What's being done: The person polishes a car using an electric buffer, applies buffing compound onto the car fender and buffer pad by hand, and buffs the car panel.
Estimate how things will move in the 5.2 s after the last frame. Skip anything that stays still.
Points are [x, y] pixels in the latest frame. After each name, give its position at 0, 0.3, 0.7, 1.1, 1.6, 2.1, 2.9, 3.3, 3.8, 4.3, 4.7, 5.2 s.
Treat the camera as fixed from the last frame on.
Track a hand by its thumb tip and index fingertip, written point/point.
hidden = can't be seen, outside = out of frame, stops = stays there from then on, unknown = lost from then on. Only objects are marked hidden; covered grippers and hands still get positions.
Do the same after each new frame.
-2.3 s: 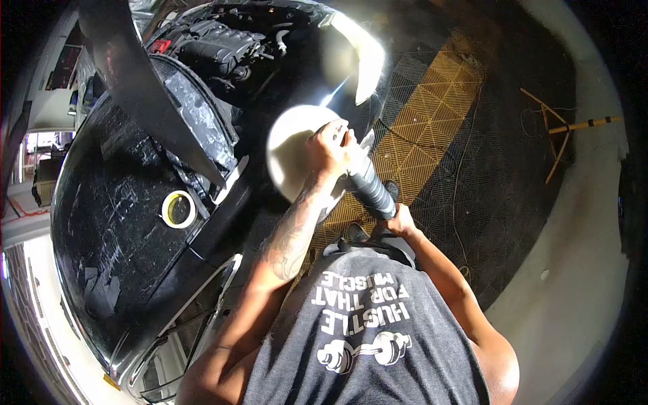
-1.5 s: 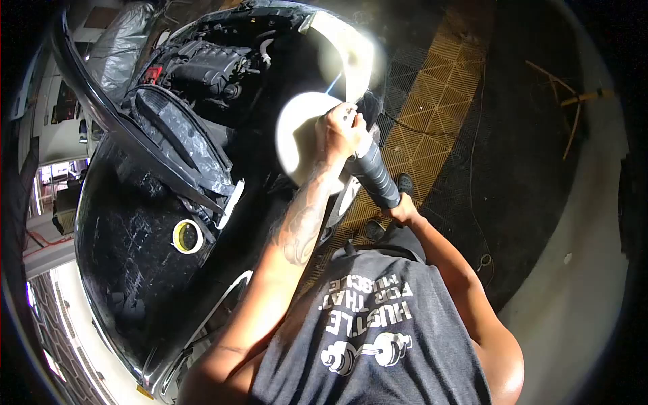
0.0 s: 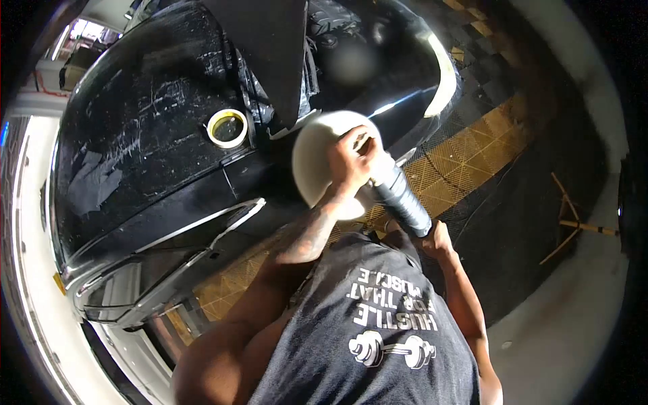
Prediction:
electric buffer with white pad: [375, 177] [385, 158] [351, 178] [289, 205] [349, 166] [286, 202] [203, 245] [201, 241] [275, 209] [259, 226] [329, 208] [286, 230]
left hand: [375, 139]/[368, 129] [376, 121]/[368, 113] [331, 140]/[323, 133] [248, 176]/[241, 165] [341, 126]/[332, 118] [249, 173]/[240, 162] [153, 233]/[146, 222] [150, 226]/[144, 213] [239, 182]/[234, 169] [222, 211]/[216, 198] [328, 193]/[324, 177] [273, 219]/[266, 208]
right hand: [412, 236]/[418, 227] [440, 223]/[451, 217] [405, 221]/[413, 206] [379, 245]/[389, 230] [339, 173]/[328, 157] [371, 239]/[379, 221] [328, 265]/[316, 245] [314, 264]/[314, 245] [341, 264]/[346, 243] [341, 258]/[345, 243] [340, 242]/[343, 226] [338, 260]/[344, 239]

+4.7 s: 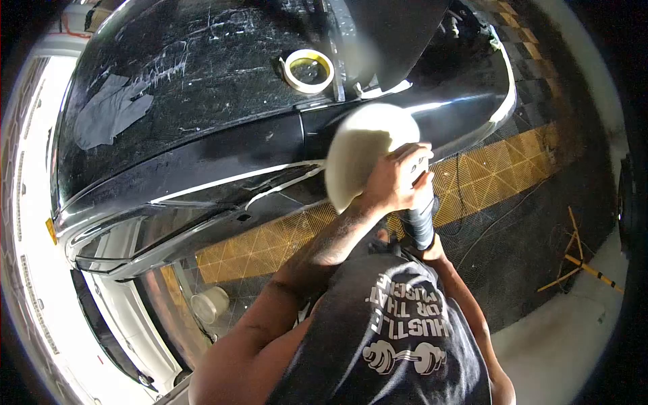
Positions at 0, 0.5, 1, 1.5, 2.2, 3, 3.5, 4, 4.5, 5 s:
electric buffer with white pad: [403, 187] [353, 203] [373, 193] [351, 209] [356, 204] [341, 201] [357, 190] [427, 176] [418, 182] [430, 174]
left hand: [426, 172]/[429, 154] [366, 188]/[363, 173] [418, 183]/[417, 177] [387, 204]/[390, 195] [391, 199]/[392, 189] [356, 182]/[358, 165] [367, 164]/[370, 147] [469, 154]/[469, 145] [453, 168]/[454, 155] [469, 171]/[467, 166]
right hand: [395, 226]/[399, 210] [387, 245]/[395, 224] [360, 245]/[365, 239] [337, 252]/[345, 244] [350, 252]/[355, 243] [375, 255]/[382, 239] [392, 249]/[398, 234] [411, 235]/[416, 231] [410, 240]/[415, 236] [394, 234]/[396, 232]

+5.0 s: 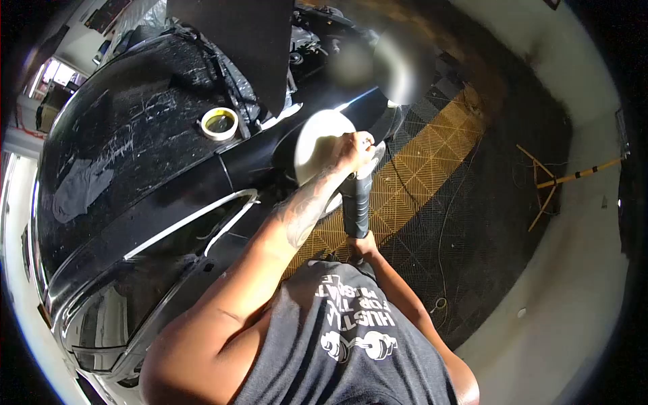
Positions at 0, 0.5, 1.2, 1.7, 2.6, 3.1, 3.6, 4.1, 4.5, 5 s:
electric buffer with white pad: [349, 170] [316, 209] [390, 129] [357, 170] [294, 249] [325, 211] [329, 206] [334, 204] [316, 227] [320, 202]
left hand: [373, 147]/[370, 144] [330, 187]/[327, 182] [412, 105]/[408, 101] [372, 142]/[369, 135] [274, 248]/[268, 244] [300, 211]/[293, 205] [304, 209]/[297, 203] [307, 209]/[300, 204] [293, 229]/[288, 224] [315, 193]/[311, 186]
right hand: [347, 239]/[350, 238] [330, 263]/[337, 258] [403, 188]/[405, 188] [378, 221]/[380, 213] [351, 257]/[349, 244] [389, 219]/[390, 208] [393, 210]/[393, 198] [398, 207]/[398, 193] [378, 225]/[372, 208] [363, 235]/[357, 208]

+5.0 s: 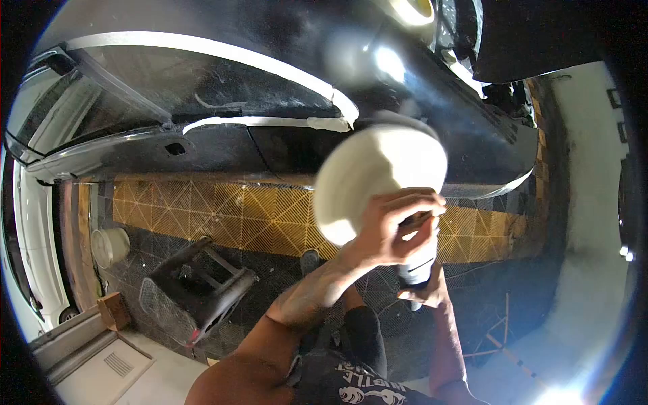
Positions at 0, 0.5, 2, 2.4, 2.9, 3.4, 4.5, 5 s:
electric buffer with white pad: [403, 218] [409, 218] [405, 215] [424, 216] [411, 217] [419, 224] [431, 228] [384, 226]
left hand: [434, 218]/[441, 207] [388, 220]/[390, 192] [256, 287]/[259, 283] [249, 268]/[252, 266] [263, 277]/[254, 277] [263, 273]/[263, 274] [339, 119]/[324, 115] [326, 254]/[309, 260]
right hand: [401, 295]/[413, 253] [388, 290]/[403, 260] [392, 286]/[402, 253] [399, 287]/[413, 258] [391, 292]/[399, 257] [401, 293]/[410, 264] [401, 294]/[409, 265] [377, 296]/[383, 261]

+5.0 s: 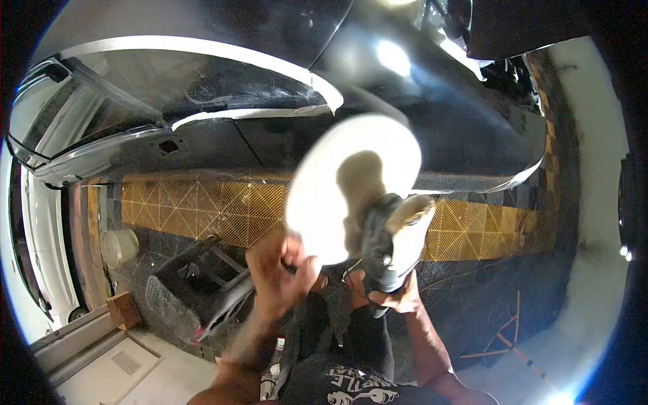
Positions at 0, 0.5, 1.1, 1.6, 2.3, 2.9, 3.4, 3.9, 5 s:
electric buffer with white pad: [383, 221] [417, 216] [426, 219] [426, 216] [343, 219] [391, 212] [423, 214] [385, 201] [365, 194]
left hand: [314, 249]/[298, 256] [283, 164]/[270, 155] [335, 107]/[327, 102] [324, 105]/[316, 98] [373, 293]/[358, 258] [381, 295]/[372, 260] [324, 79]/[282, 90] [318, 282]/[313, 267] [390, 271]/[377, 242]
right hand: [374, 295]/[382, 258] [385, 291]/[398, 259] [393, 288]/[404, 253] [387, 286]/[398, 251] [346, 308]/[367, 248] [361, 294]/[378, 249] [384, 286]/[391, 250] [357, 290]/[367, 242] [349, 292]/[368, 239]

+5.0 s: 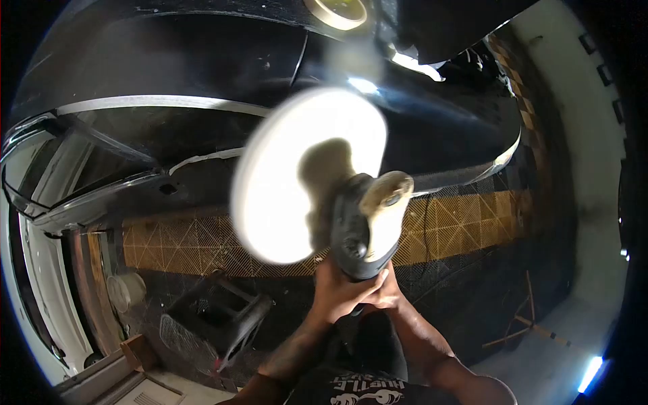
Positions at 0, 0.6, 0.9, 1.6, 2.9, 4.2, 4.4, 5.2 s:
electric buffer with white pad: [349, 208] [388, 189] [297, 196] [412, 200] [348, 182] [417, 188] [408, 187] [474, 195]
left hand: [383, 272]/[367, 249] [408, 263]/[387, 236] [364, 263]/[340, 221] [433, 270]/[419, 244] [382, 266]/[370, 238] [438, 258]/[429, 232] [432, 258]/[421, 238] [483, 244]/[476, 229]
right hand: [351, 298]/[361, 247] [365, 284]/[372, 243] [346, 298]/[366, 220] [368, 309]/[371, 299] [329, 301]/[331, 289] [372, 299]/[376, 289] [365, 301]/[372, 291] [423, 286]/[424, 283]

